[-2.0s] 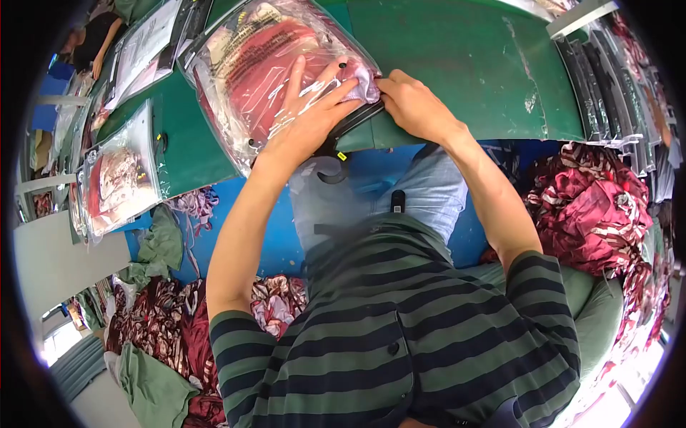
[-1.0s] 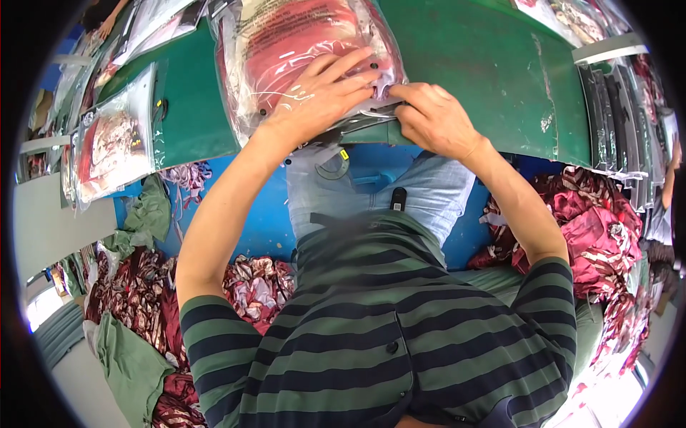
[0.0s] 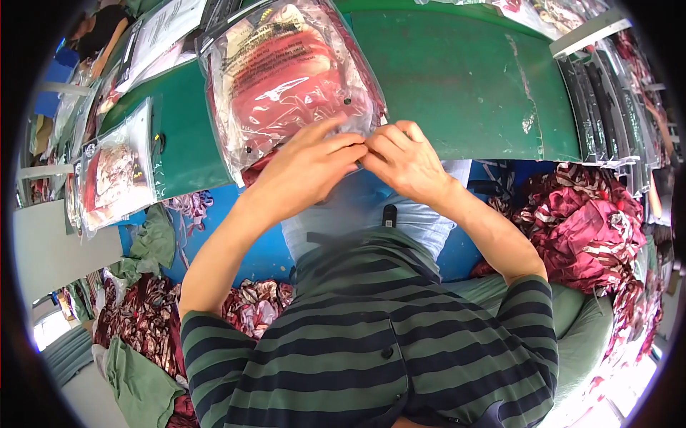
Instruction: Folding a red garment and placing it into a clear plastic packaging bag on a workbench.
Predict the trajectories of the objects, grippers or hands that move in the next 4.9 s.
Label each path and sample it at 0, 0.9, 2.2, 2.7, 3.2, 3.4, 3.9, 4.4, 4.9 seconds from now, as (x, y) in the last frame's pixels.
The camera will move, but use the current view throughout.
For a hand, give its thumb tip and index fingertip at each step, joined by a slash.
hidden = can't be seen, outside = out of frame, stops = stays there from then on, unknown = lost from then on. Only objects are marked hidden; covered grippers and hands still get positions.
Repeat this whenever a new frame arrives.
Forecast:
clear bag packed with red and cream garment: (289, 86) (295, 86) (315, 137) (315, 139) (317, 135) (313, 138) (319, 145) (318, 137) (309, 140)
left hand: (347, 167)/(363, 136) (348, 111)/(361, 68) (359, 180)/(371, 166) (361, 181)/(371, 169) (366, 177)/(375, 167) (367, 170)/(377, 160) (300, 219)/(254, 196) (308, 214)/(311, 202) (299, 220)/(308, 207)
right hand: (374, 159)/(366, 148) (371, 137)/(368, 127) (409, 174)/(409, 169) (404, 169)/(406, 164) (405, 166)/(409, 162) (407, 160)/(411, 155) (344, 217)/(325, 201) (347, 233)/(337, 230) (332, 224)/(327, 220)

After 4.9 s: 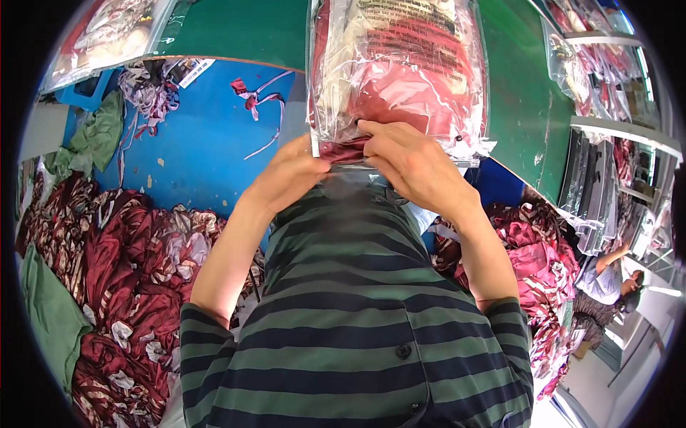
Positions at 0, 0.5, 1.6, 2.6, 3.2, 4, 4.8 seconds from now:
clear bag packed with red and cream garment: (397, 70) (396, 71) (403, 59) (531, 91) (581, 48) (555, 55) (573, 73)
red satin garment with patterned trim: (536, 267) (536, 267) (536, 267) (536, 267) (536, 267) (536, 267) (545, 281)
left hand: (329, 143)/(343, 134) (348, 136)/(353, 126) (347, 149)/(347, 128) outside outside (527, 50)/(535, 47) (492, 178)/(508, 181)
right hand: (377, 160)/(376, 153) (378, 139)/(377, 134) (388, 142)/(393, 132) (549, 191)/(546, 176) (625, 111)/(620, 104) (571, 127)/(574, 128) (526, 252)/(526, 253)

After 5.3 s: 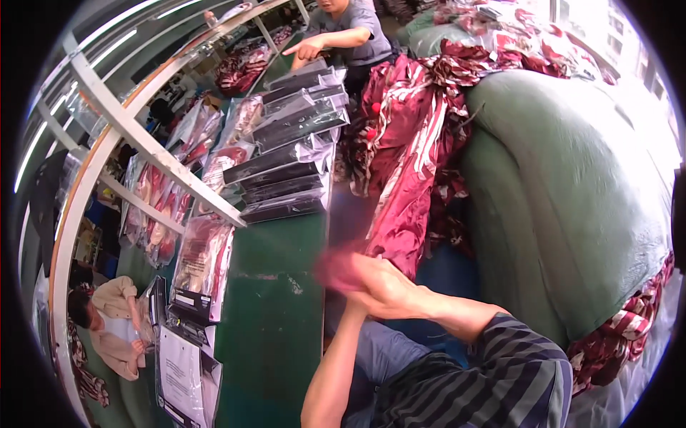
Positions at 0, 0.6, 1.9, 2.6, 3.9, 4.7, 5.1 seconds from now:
red satin garment with patterned trim: (397, 219) (346, 374) (363, 416) outside stops
stack of empty clear bags with white inserts: (180, 374) (180, 374) (180, 374) (190, 358) (233, 376) (291, 413) (289, 413)
thin stack of empty clear bags with white inserts: (209, 391) (209, 391) (209, 391) (209, 391) (209, 391) (209, 391) (193, 325)
left hand: (362, 259)/(331, 249) (324, 426)/(296, 408) (415, 393)/(405, 384) (196, 405)/(203, 405) outside outside outside
right hand: (344, 292)/(350, 281) (412, 189)/(398, 193) (352, 403)/(352, 401) (219, 339)/(225, 325) (75, 309)/(72, 300) (182, 311)/(183, 295) (215, 272)/(227, 253)

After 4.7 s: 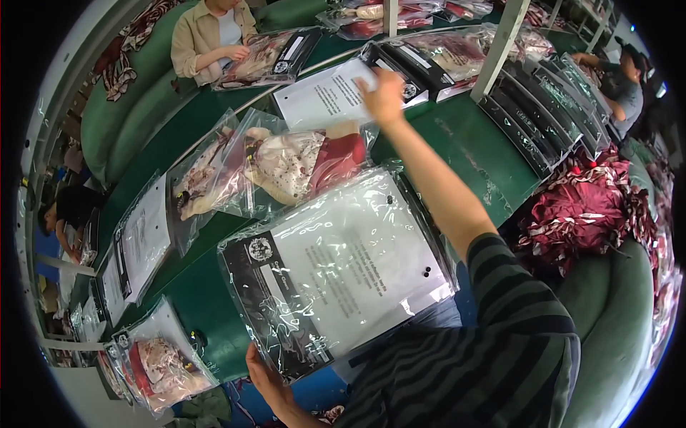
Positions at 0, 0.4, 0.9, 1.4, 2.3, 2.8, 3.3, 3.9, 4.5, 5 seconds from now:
stack of empty clear bags with white inserts: (338, 273) (337, 272) (333, 274) (331, 275) (336, 270) (341, 279) (341, 270) (338, 256) (324, 220) (487, 179)
thin stack of empty clear bags with white inserts: (327, 94) (335, 97) (403, 44) (486, 145) (489, 148) (459, 140) (338, 250) (349, 253) (363, 242) (503, 188)
left hand: (258, 359)/(254, 342) (274, 356)/(256, 337) (270, 349)/(259, 335) (252, 341)/(245, 332) (345, 358)/(351, 350) (348, 328)/(357, 320) (367, 332)/(375, 322) (335, 327)/(331, 311) (245, 266)/(234, 248) (446, 193)/(440, 186)
right hand: (354, 78)/(373, 69) (398, 89)/(423, 91) (469, 9)/(485, 12) (480, 32)/(479, 29) (447, 109)/(450, 103) (447, 33)/(445, 48) (305, 192)/(319, 166) (393, 223)/(378, 185) (392, 163)/(392, 126) (575, 241)/(555, 223)

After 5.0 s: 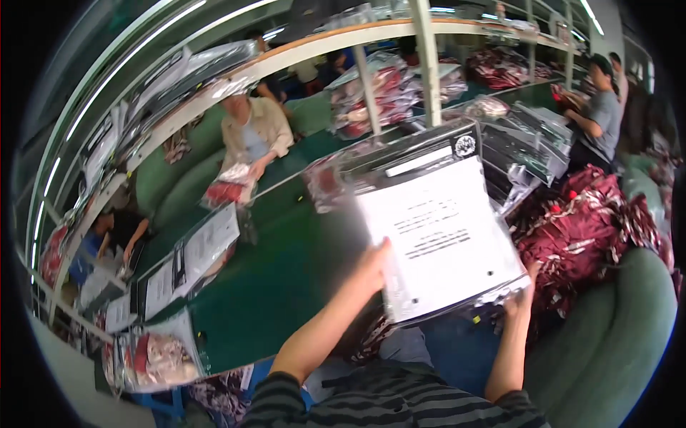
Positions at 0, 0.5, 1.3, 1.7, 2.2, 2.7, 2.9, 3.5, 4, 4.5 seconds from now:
stack of empty clear bags with white inserts: (434, 230) (445, 256) (450, 235) (543, 129) (501, 36) (478, 25) (472, 26) hidden hidden hidden
thin stack of empty clear bags with white inserts: (437, 230) (446, 251) (447, 227) (544, 107) (491, 19) (476, 24) (470, 26) hidden hidden hidden
left hand: (390, 240)/(393, 239) (416, 274)/(415, 275) (414, 258)/(419, 254) (496, 121)/(494, 104) (466, 20)/(459, 18) (442, 258)/(446, 239) (447, 265)/(449, 248) stops
right hand: (527, 262)/(504, 252) (505, 285)/(490, 287) (517, 281)/(520, 269) (581, 226)/(582, 219) (550, 82)/(546, 85) (569, 46)/(558, 47) (523, 22)/(509, 21) (498, 14)/(489, 19) outside/(494, 4) (487, 15)/(479, 26)

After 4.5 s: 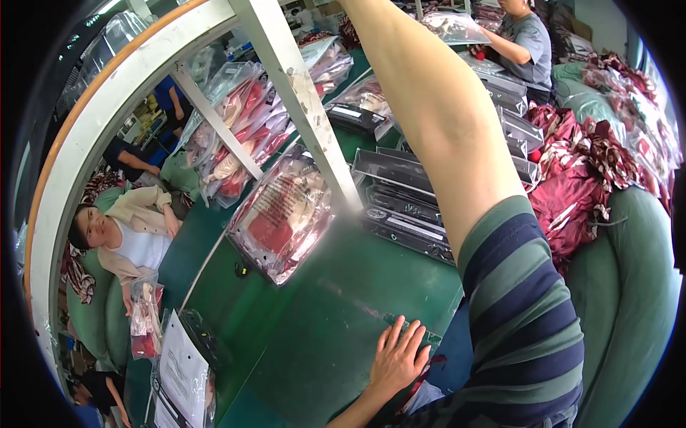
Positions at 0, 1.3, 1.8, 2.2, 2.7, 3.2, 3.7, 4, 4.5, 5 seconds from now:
stack of empty clear bags with white inserts: (182, 369) (182, 369) (182, 369) (182, 369) (182, 369) (182, 369) (231, 288) (236, 287) (301, 288) (318, 296)
stack of empty clear bags with white inserts: (171, 416) (171, 416) (171, 416) (171, 416) (171, 416) (171, 416) (171, 416) (171, 416) (198, 360) (205, 360)
left hand: (430, 346)/(424, 327) (433, 348)/(428, 330) (432, 345)/(427, 328) (428, 344)/(424, 327) (398, 337)/(396, 329) outside (207, 401)/(217, 394) (204, 391)/(212, 387) (181, 417)/(182, 421) (187, 409)/(187, 417)
right hand: outside outside outside outside (381, 125)/(370, 126) (357, 361)/(356, 358) (236, 304)/(255, 300) (237, 292)/(248, 293) (396, 267)/(392, 261) (413, 278)/(409, 278)

